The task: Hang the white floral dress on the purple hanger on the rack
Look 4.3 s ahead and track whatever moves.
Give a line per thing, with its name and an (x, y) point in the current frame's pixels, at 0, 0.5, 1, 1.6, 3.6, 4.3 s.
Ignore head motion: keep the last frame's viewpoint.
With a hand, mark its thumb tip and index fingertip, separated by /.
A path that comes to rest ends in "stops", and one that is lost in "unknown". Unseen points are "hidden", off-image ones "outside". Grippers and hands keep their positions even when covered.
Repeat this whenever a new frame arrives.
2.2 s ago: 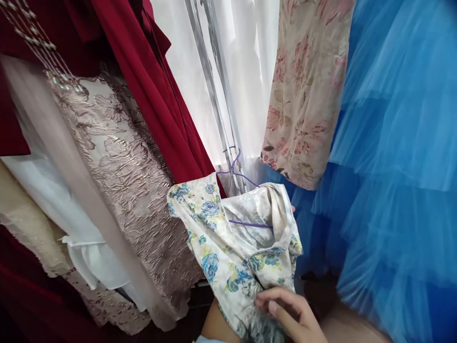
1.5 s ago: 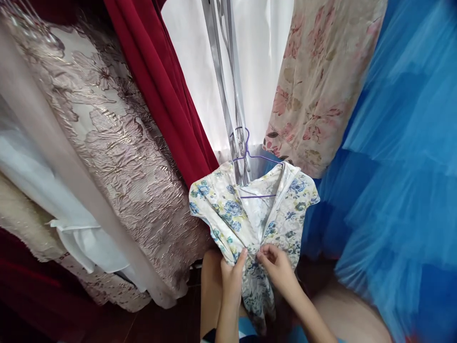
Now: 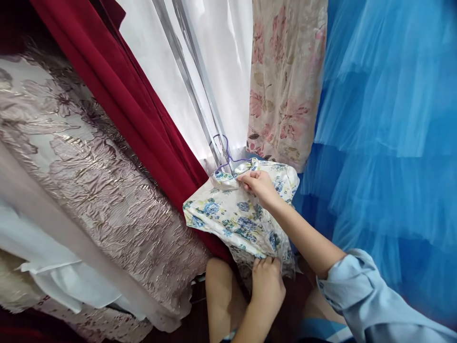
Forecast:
white floral dress: (243, 219) (247, 220) (248, 216) (267, 221) (267, 258) (231, 224)
left hand: (275, 275)/(280, 271) (239, 183)/(240, 183) (204, 177)/(205, 180) (229, 212)/(228, 218) (206, 260)/(215, 256) (188, 181)/(194, 185)
right hand: (240, 179)/(243, 186) (245, 186)/(248, 190) (246, 205)/(249, 209) (263, 250)/(260, 245) (284, 209)/(286, 205) (258, 194)/(266, 199)

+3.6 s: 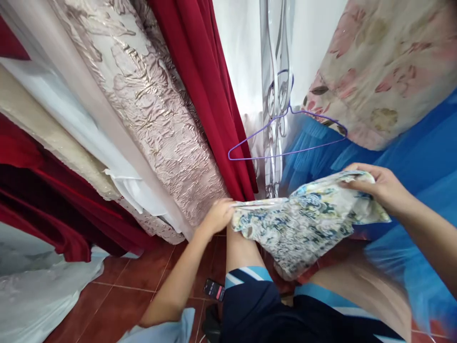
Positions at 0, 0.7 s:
white floral dress: (300, 224) (266, 183)
left hand: (235, 207)/(242, 207) (231, 128)/(235, 134)
right hand: (341, 183)/(343, 180) (308, 160)/(313, 168)

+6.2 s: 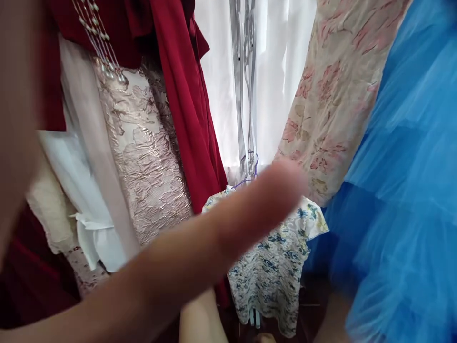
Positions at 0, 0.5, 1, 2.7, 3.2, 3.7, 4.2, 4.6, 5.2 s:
white floral dress: (268, 257) (268, 257) (268, 257) hidden (238, 251) (235, 252) (239, 246) (243, 241) (244, 242)
purple wire hanger: (251, 177) (251, 177) (251, 177) hidden hidden (250, 193) stops

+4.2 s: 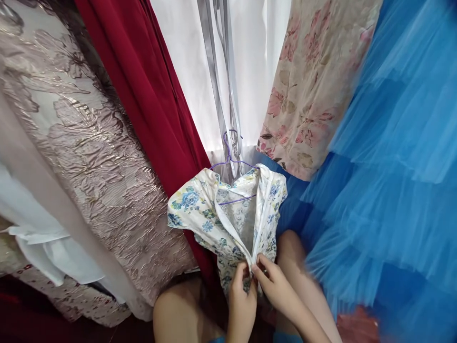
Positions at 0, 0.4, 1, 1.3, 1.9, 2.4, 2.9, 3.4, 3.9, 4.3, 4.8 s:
white floral dress: (228, 233) (233, 228) (233, 229) (232, 230) (234, 223) (239, 221) (234, 226) (233, 229) (242, 230) (255, 274) (257, 262)
left hand: (254, 275)/(254, 264) (252, 275)/(258, 275) (254, 277)/(257, 272) (250, 294)/(253, 299) (235, 246)/(236, 231) (237, 166)/(238, 174) (186, 183)/(186, 193) (195, 185)/(197, 194) (202, 208)/(204, 212) (253, 238)/(256, 247) (244, 253)/(243, 252)
right hand: (253, 266)/(253, 273) (255, 271)/(255, 272) (261, 266)/(260, 270) (249, 204)/(248, 205) (249, 186)/(248, 187) (249, 187)/(247, 187) (247, 220)/(247, 221) (246, 233)/(246, 235) (242, 249)/(241, 252) (247, 240)/(240, 242) (272, 221)/(271, 218)

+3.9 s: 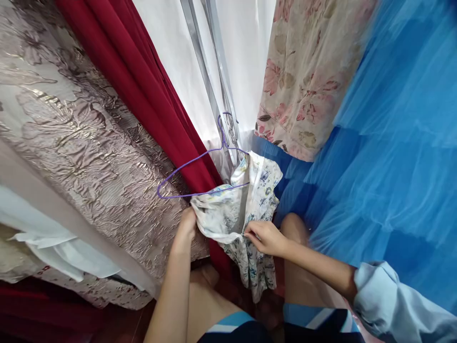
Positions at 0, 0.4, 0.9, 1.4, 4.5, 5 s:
white floral dress: (246, 217) (261, 257) (264, 247) (237, 235) (232, 234) (229, 228)
left hand: (204, 200)/(206, 204) (258, 225)/(261, 233) (249, 240)/(249, 239) (167, 210)/(173, 212) unknown
right hand: (247, 236)/(247, 239) (252, 227)/(244, 229) (275, 206)/(275, 203) (264, 180)/(266, 182) (269, 249)/(263, 246) (257, 258)/(255, 260)

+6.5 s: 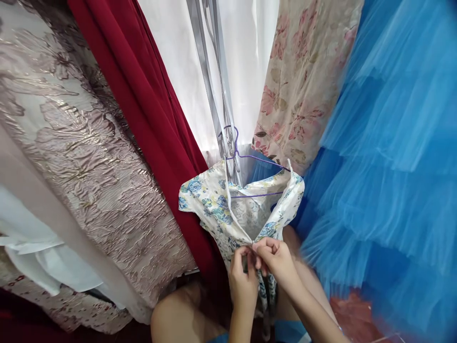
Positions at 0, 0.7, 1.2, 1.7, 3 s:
white floral dress: (241, 227) (232, 210) (237, 214) (238, 216) (239, 219)
left hand: (251, 255)/(252, 252) (251, 248)/(251, 256) (261, 248)/(260, 255) (270, 257)/(270, 266) (256, 276)/(258, 276)
right hand: (251, 242)/(256, 255) (240, 204)/(242, 216) (254, 198)/(257, 210) (277, 173)/(279, 181) (251, 228)/(250, 228)

